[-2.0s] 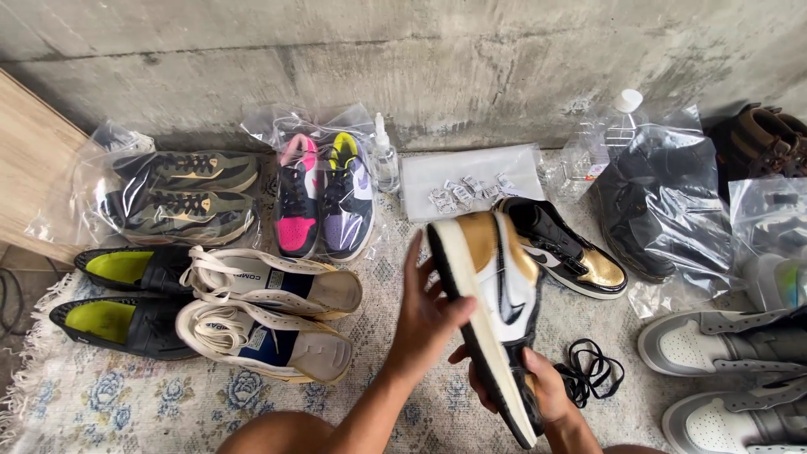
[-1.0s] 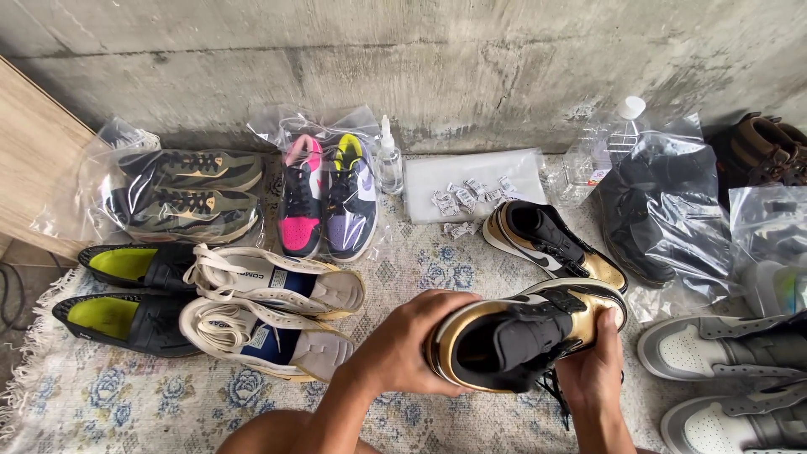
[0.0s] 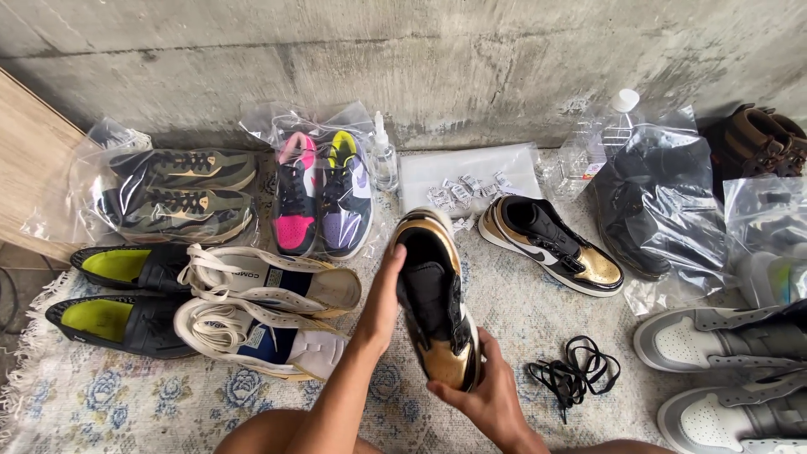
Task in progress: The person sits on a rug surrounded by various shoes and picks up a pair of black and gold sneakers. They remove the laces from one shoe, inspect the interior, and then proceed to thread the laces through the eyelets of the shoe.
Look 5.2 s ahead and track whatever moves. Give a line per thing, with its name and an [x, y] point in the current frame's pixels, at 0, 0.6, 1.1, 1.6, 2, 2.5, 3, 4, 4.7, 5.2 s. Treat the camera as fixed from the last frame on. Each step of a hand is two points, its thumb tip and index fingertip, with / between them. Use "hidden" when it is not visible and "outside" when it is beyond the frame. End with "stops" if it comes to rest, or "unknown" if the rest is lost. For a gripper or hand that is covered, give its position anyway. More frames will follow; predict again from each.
black and gold sneaker: [435, 303] [449, 277] [492, 365] [545, 304] [532, 346] [470, 315] [459, 316] [464, 326] stops
black shoelace: [574, 372] [574, 372] [574, 372] [574, 372] [574, 372] [574, 372] [574, 372] outside hidden hidden
left hand: [398, 253]/[407, 228] [443, 292]/[424, 252] [495, 329]/[498, 335] [464, 325]/[466, 299] [474, 356]/[505, 339] [446, 292]/[453, 300] [458, 325]/[430, 294] [451, 339]/[434, 309] [500, 420]/[511, 376] [505, 444]/[518, 384]
right hand: [428, 391]/[465, 331] [463, 365]/[490, 303] [552, 325]/[547, 301] [637, 306]/[627, 305] [624, 306]/[595, 293] [502, 319]/[490, 280] [462, 342]/[482, 307] [546, 384]/[547, 367] [524, 400]/[518, 395] [524, 409]/[509, 417]

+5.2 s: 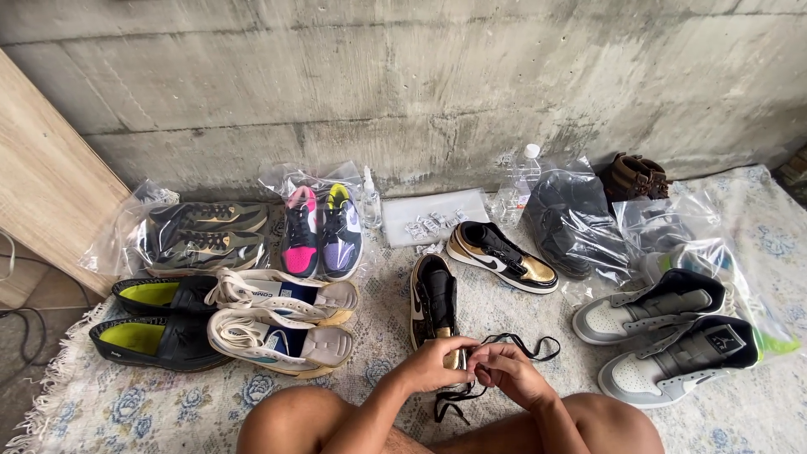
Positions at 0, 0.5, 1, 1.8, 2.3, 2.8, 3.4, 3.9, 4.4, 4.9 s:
black shoelace: [479, 372] [476, 325] [426, 295] [484, 311] [470, 282] [362, 328] [467, 324] [376, 307] [362, 318] [356, 313]
left hand: [470, 381]/[476, 342] [418, 300]/[424, 293] [296, 274]/[312, 278] [453, 356]/[441, 370] [328, 322]/[331, 330] [92, 361]/[90, 373] [415, 362]/[416, 344] [450, 348]/[447, 362] [413, 342]/[408, 356] [461, 374]/[459, 360]
right hand: [481, 358]/[471, 366] [504, 340]/[493, 328] [536, 326]/[531, 313] [466, 361]/[460, 348] [485, 355]/[488, 359] [489, 343]/[500, 355] [470, 364]/[467, 368] [469, 355]/[467, 360] [489, 346]/[487, 345] [460, 370]/[461, 369]

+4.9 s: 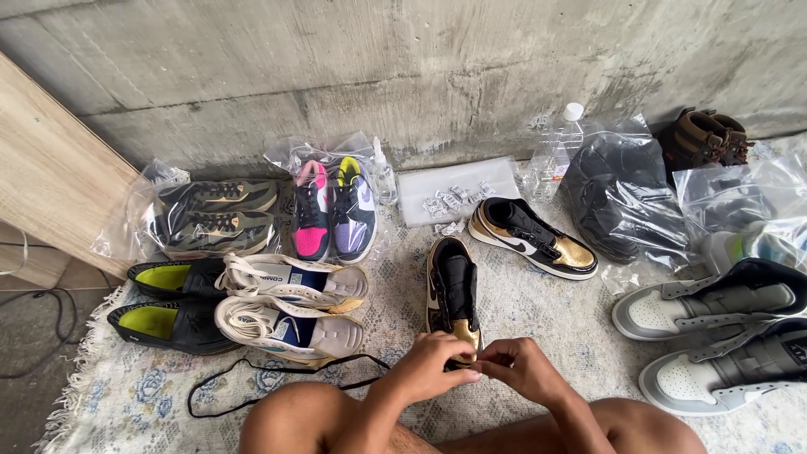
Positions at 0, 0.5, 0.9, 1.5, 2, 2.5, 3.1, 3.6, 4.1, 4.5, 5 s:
black shoelace: [296, 370] [296, 369] [299, 368] [295, 370] [293, 369] [290, 370] [291, 369] [293, 369] [299, 371] [305, 372] [354, 379]
left hand: [476, 380]/[475, 363] [458, 351]/[456, 358] [419, 344]/[414, 350] [438, 347]/[437, 321] [469, 354]/[468, 354] [456, 336]/[453, 334] [462, 334]/[460, 334] [464, 330]/[464, 333] [469, 328]/[471, 331] stops
right hand: [477, 371]/[478, 370] [495, 349]/[496, 355] [515, 340]/[513, 341] [512, 342]/[506, 343] [478, 353]/[476, 358] [471, 339]/[485, 329] [484, 333]/[482, 338] [485, 335]/[481, 336] [480, 338]/[479, 334] [486, 327]/[479, 334] [527, 323]/[520, 328]

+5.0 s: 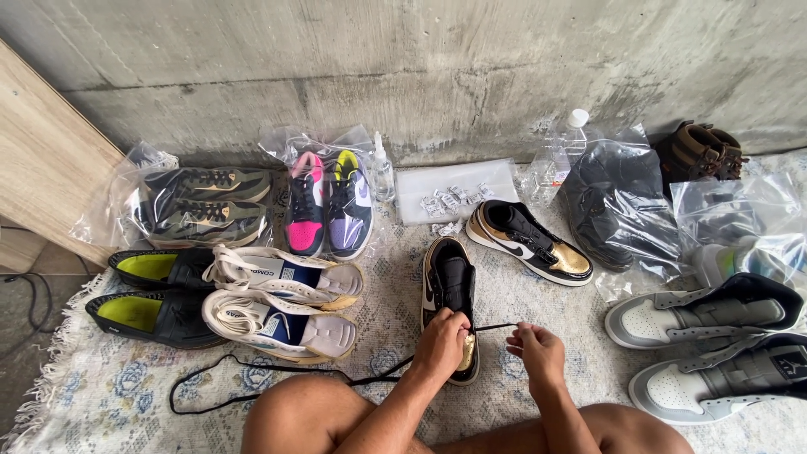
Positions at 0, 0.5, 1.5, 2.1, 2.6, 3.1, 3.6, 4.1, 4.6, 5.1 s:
black shoelace: [347, 378] [385, 353] [385, 355] [496, 324] [510, 321] [504, 329] [568, 358] [492, 331] [509, 326] [531, 333]
left hand: [462, 332]/[465, 326] [462, 331]/[466, 324] [457, 334]/[463, 326] [459, 332]/[460, 332] [453, 325]/[447, 338] [458, 324]/[452, 337] [467, 350]/[467, 361] [454, 335]/[453, 344] [459, 412]/[456, 420] [458, 331]/[446, 323]
right hand: [523, 326]/[515, 331] [590, 307]/[581, 308] [479, 344]/[478, 337] [598, 314]/[601, 318] [604, 304]/[597, 303] [572, 306]/[564, 317] [498, 331]/[478, 314] [518, 316]/[500, 345] [469, 335]/[480, 356] [486, 337]/[485, 323]

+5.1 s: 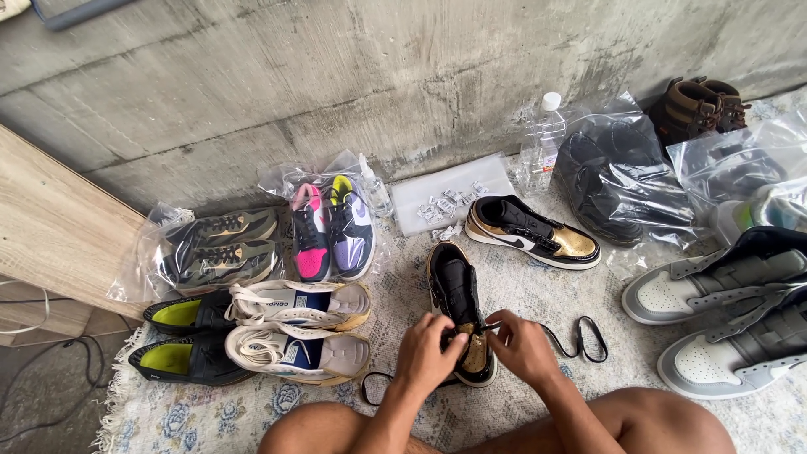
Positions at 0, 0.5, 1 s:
left hand: [462, 336]/[450, 329] [468, 344]/[462, 351] [462, 342]/[456, 349]

